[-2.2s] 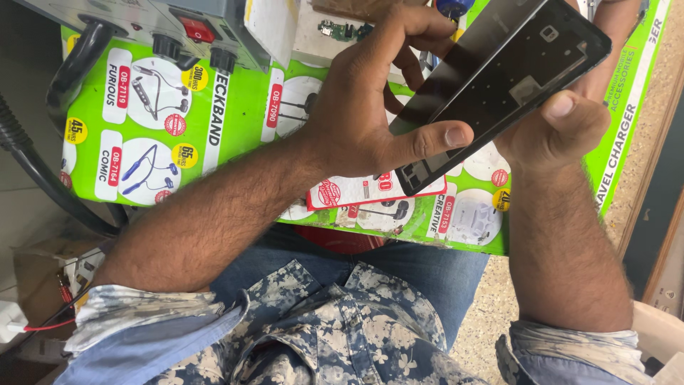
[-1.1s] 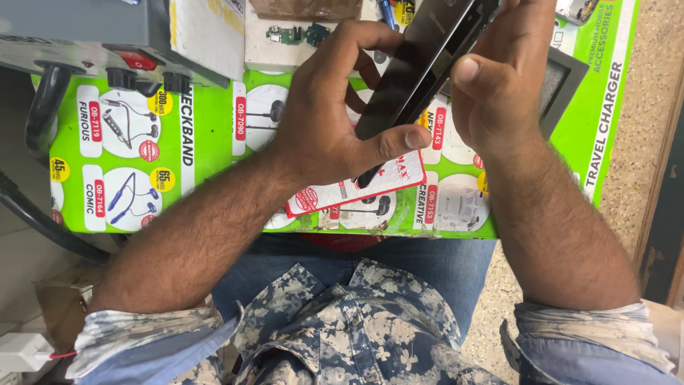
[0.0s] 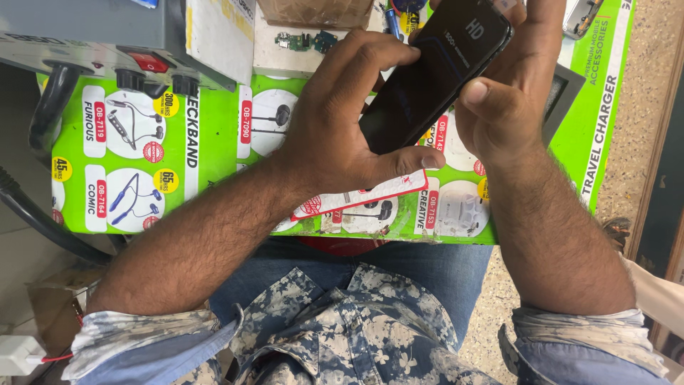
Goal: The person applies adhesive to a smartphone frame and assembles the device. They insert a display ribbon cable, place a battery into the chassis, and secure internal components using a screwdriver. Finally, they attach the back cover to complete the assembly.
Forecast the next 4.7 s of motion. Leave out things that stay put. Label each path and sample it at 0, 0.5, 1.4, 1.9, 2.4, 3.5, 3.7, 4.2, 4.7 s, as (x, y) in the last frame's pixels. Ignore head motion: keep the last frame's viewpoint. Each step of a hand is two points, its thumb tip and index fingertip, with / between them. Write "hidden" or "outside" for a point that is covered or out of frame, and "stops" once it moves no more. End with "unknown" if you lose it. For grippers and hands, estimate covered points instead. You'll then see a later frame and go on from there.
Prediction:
smartphone with black screen and open back: (434, 81) (435, 83) (441, 80) (423, 90) (411, 71) (390, 113) (379, 123) (373, 129) (367, 130)
left hand: (430, 168)/(404, 61) (431, 168)/(405, 63) (437, 155)/(417, 54) (371, 85)/(366, 38) (359, 91)/(363, 47) (373, 119)/(365, 80) (387, 124)/(383, 88) (381, 119)/(373, 112) (369, 104)/(363, 112)
right hand: (471, 90)/outside (473, 94)/outside (479, 99)/outside (490, 89)/(499, 22) (474, 48)/(469, 35) (438, 102)/(446, 81) (423, 111)/(437, 82) (399, 121)/(436, 86) (393, 123)/(429, 83)

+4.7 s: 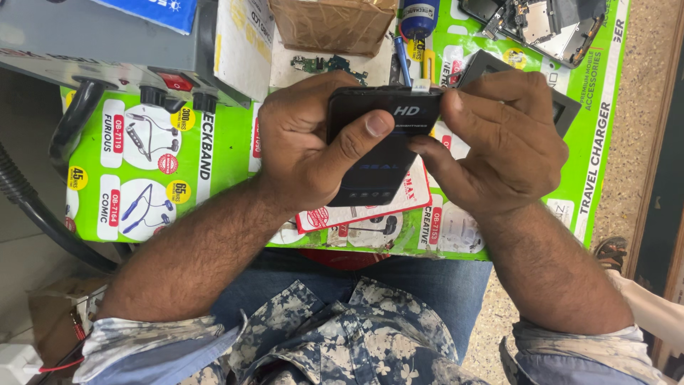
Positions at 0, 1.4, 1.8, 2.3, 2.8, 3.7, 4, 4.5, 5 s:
smartphone with black screen and open back: (379, 144) (317, 100) (319, 93) (346, 68) (457, 126) (411, 172) (419, 172) (401, 150) (370, 110)
left hand: (383, 120)/(376, 127) (280, 32)/(313, 36) (275, 28)/(310, 31) (260, 61)/(274, 20) (402, 157)/(379, 87) (400, 183)/(411, 188) (391, 185)/(401, 171) (367, 165)/(361, 131) (330, 85)/(335, 77)
right hand: (404, 138)/(440, 102) (403, 156)/(381, 165) (417, 199)/(407, 200) (447, 129)/(543, 102) (486, 183)/(571, 246) (449, 218)/(464, 220) (465, 195)/(475, 207) (453, 160)/(468, 171) (427, 131)/(416, 135)

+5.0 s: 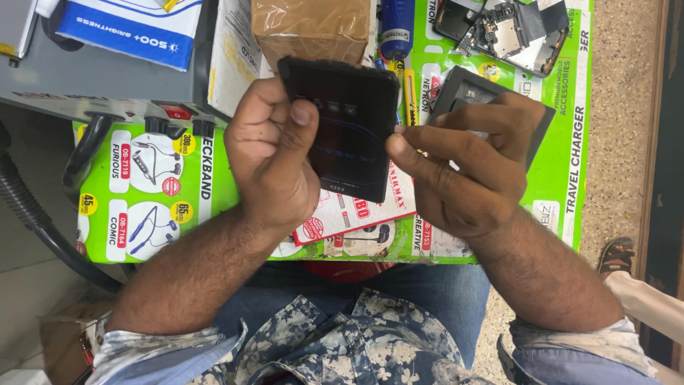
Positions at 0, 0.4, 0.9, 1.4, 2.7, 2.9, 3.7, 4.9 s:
smartphone with black screen and open back: (344, 128) (328, 120) (300, 104) (272, 98) (241, 91) (236, 81) (363, 137) (334, 198)
red and white combo card: (351, 201) (351, 201) (351, 201) (351, 201) (351, 201) (351, 201) (351, 201) (335, 201)
left hand: (306, 109)/(312, 103) (287, 97)/(292, 91) (251, 77)/(268, 78) (216, 68)/(231, 76) (173, 77)/(189, 74) (179, 87)/(179, 74) (346, 278)/(328, 268) (313, 236)/(289, 183)
right hand: (396, 143)/(386, 148) (389, 149)/(369, 157) (379, 165)/(364, 172) (361, 192)/(359, 194) (354, 214)/(349, 186) (375, 201)/(379, 177) (409, 123)/(400, 74) (357, 196)/(353, 157)

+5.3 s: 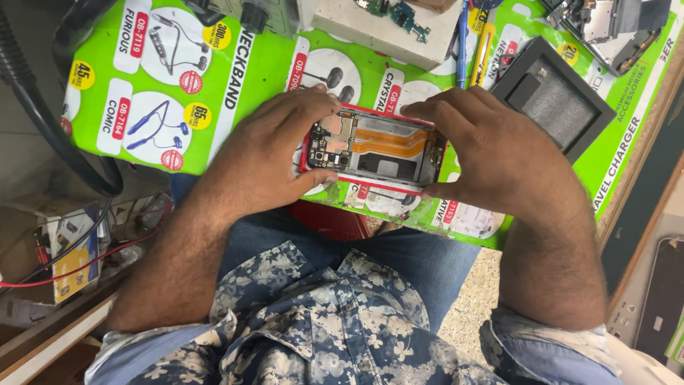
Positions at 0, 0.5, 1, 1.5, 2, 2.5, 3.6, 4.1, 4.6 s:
smartphone with black screen and open back: (375, 149) (373, 149) (374, 152) (394, 159) (394, 155) (407, 161) (415, 157) (413, 159) (412, 165)
left hand: (334, 180)/(332, 111) (334, 176)/(331, 123) (335, 181)/(336, 118) (371, 184)/(394, 159) (406, 174)/(419, 160) (414, 167)/(422, 155) (426, 168)/(428, 159) (426, 167)/(438, 158) (414, 178)/(404, 166)
right hand: (427, 192)/(410, 115) (426, 186)/(412, 118) (421, 185)/(410, 121) (462, 115)/(461, 80) (515, 80)/(514, 62) (501, 92)/(497, 78) (503, 103)/(495, 82) (490, 113)/(487, 87) (479, 116)/(484, 87)

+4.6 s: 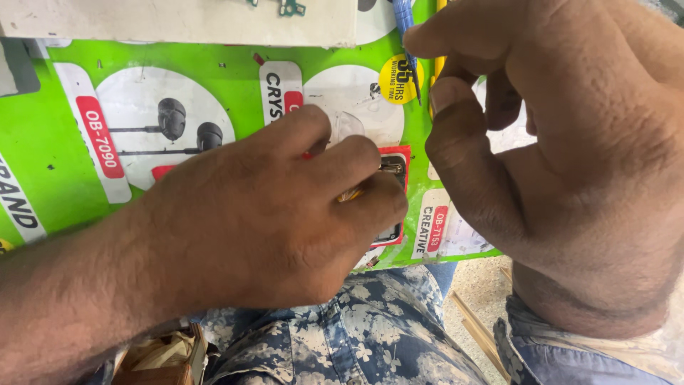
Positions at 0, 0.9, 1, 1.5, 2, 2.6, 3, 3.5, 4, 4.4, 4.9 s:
smartphone with black screen and open back: (342, 201) (341, 202) (340, 202) (341, 207) (339, 207) (341, 203) (341, 203) (355, 181) (352, 183) (355, 183) (339, 189)
left hand: (348, 223)/(328, 209) (347, 215)/(335, 206) (361, 222)/(349, 205) (347, 220)/(330, 214) (366, 228)/(325, 222) (337, 203)/(315, 208) (328, 212)/(304, 217) (332, 186)/(326, 189) (340, 195)/(339, 195) (339, 196)/(332, 196) (332, 183)/(320, 185)
right hand: (440, 106)/(440, 59) (413, 123)/(415, 67) (407, 126)/(408, 70) (394, 155)/(415, 93) (391, 169)/(403, 112) (401, 172)/(403, 133) (404, 165)/(411, 128) (410, 146)/(419, 97) (416, 151)/(437, 95) (417, 150)/(451, 103) (414, 152)/(464, 84)

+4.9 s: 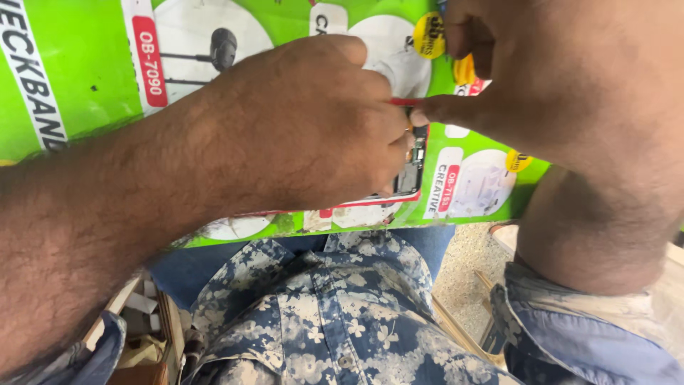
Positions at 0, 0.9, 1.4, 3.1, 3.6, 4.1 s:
smartphone with black screen and open back: (353, 158) (329, 172) (305, 172) stops
left hand: (348, 148)/(338, 148) (387, 160)/(364, 150) (326, 274)/(320, 96) outside unknown
right hand: (423, 123)/(470, 58) (465, 80)/(514, 38) (547, 9)/(547, 25) (531, 13)/outside (451, 5)/outside (457, 62)/(541, 56)

